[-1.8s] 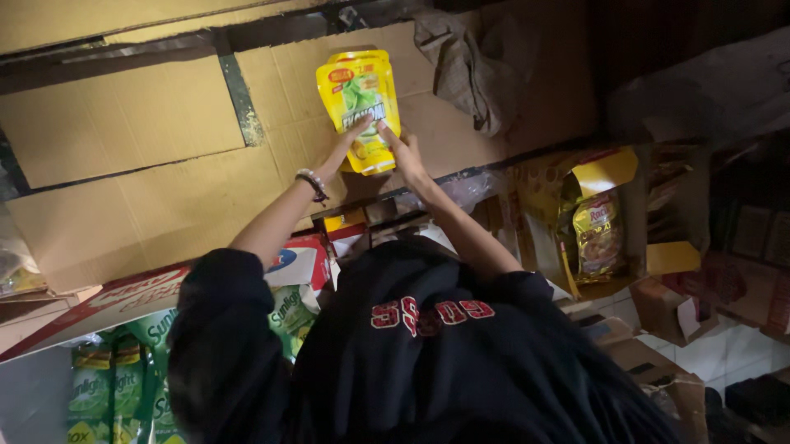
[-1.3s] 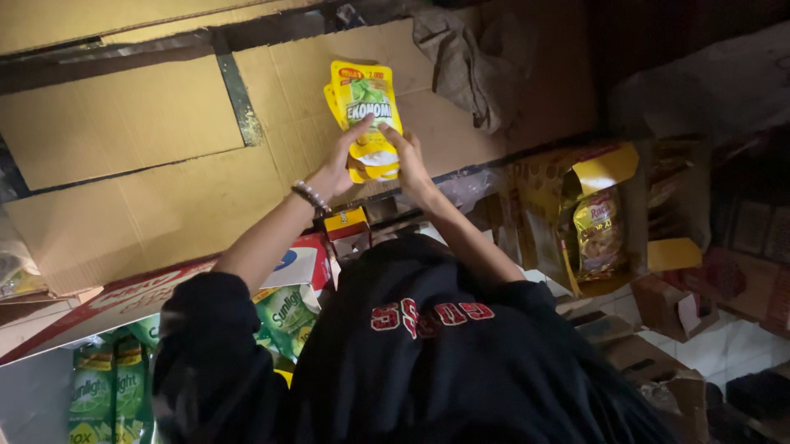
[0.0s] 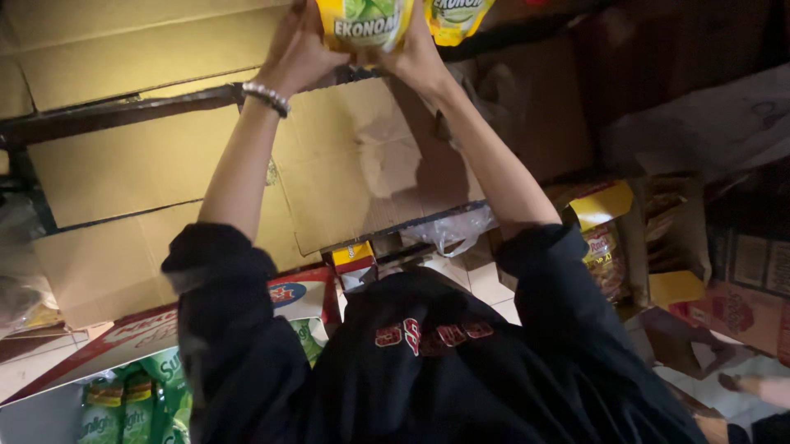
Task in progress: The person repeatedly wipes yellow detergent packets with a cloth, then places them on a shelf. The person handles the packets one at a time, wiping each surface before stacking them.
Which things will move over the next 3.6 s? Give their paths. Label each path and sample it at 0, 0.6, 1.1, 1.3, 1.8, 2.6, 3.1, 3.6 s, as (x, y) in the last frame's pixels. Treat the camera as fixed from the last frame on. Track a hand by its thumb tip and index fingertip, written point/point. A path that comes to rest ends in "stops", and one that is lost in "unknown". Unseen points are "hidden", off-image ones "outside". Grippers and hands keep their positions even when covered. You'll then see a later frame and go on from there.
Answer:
stack of yellow detergent packets: (364, 22) (362, 13) outside outside outside outside hidden hidden
left hand: (355, 60)/(334, 1) (343, 52)/outside outside outside outside outside outside outside
right hand: (368, 61)/outside (355, 53)/(378, 1) outside outside outside outside outside outside

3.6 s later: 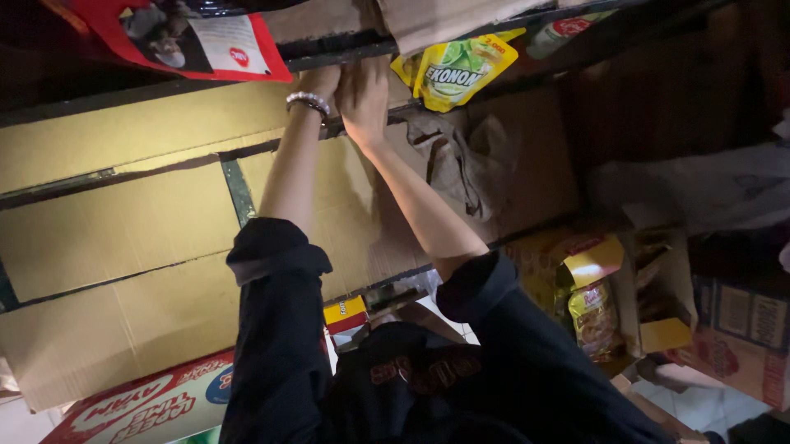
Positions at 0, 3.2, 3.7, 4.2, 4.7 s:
left hand: (337, 47)/(337, 41) (329, 140)/(320, 117) (314, 204)/(309, 176) (334, 247)/(327, 238) (291, 400)/(289, 370)
right hand: (348, 66)/(353, 49) (346, 250)/(351, 220) (345, 250)/(346, 220) (340, 269)/(326, 249) (305, 383)/(294, 354)

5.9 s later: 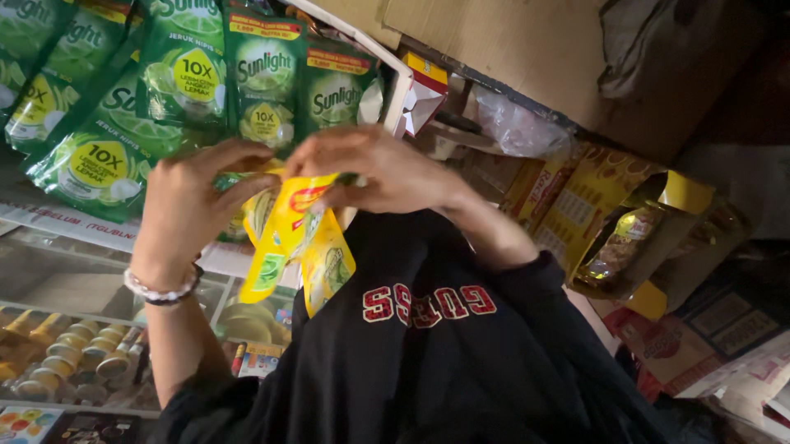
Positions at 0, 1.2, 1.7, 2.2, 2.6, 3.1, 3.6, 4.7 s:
grey-brown cloth: (644, 43) (644, 43) (644, 43) (644, 43) (644, 43) (644, 43) (644, 43) (673, 65)
yellow Ekonomi detergent packet: (290, 228) (564, 73) (551, 38) outside outside outside outside outside
yellow Ekonomi detergent packet: (259, 212) (297, 165) (448, 12) outside outside outside stops
yellow Ekonomi detergent packet: hidden hidden hidden hidden outside (512, 6) stops
left hand: (266, 170)/(262, 150) (279, 167)/(300, 156) outside outside outside outside outside outside
right hand: (319, 212)/(302, 187) (623, 88)/(664, 68) (605, 37)/(643, 44) unknown

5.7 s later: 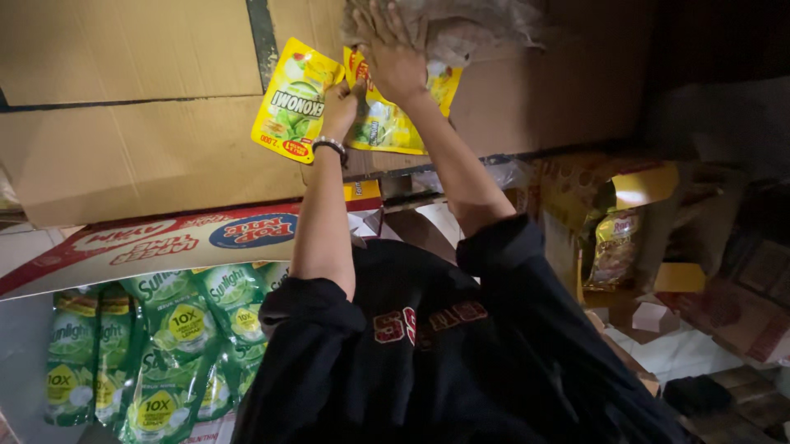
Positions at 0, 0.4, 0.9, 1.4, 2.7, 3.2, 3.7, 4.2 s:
grey-brown cloth: (457, 27) (463, 49) (463, 66) (484, 75) (481, 86) (480, 70) (489, 62) (468, 89)
yellow Ekonomi detergent packet: (377, 76) (379, 65) (372, 54) (395, 62) (391, 54) (381, 54) (391, 51) (373, 47)
right hand: (365, 49)/(357, 12) (409, 81)/(402, 45) (392, 109)/(376, 78) (442, 114)/(439, 94) (429, 120)/(434, 88) (402, 83)/(408, 64) (421, 56)/(418, 22) (393, 140)/(389, 113)

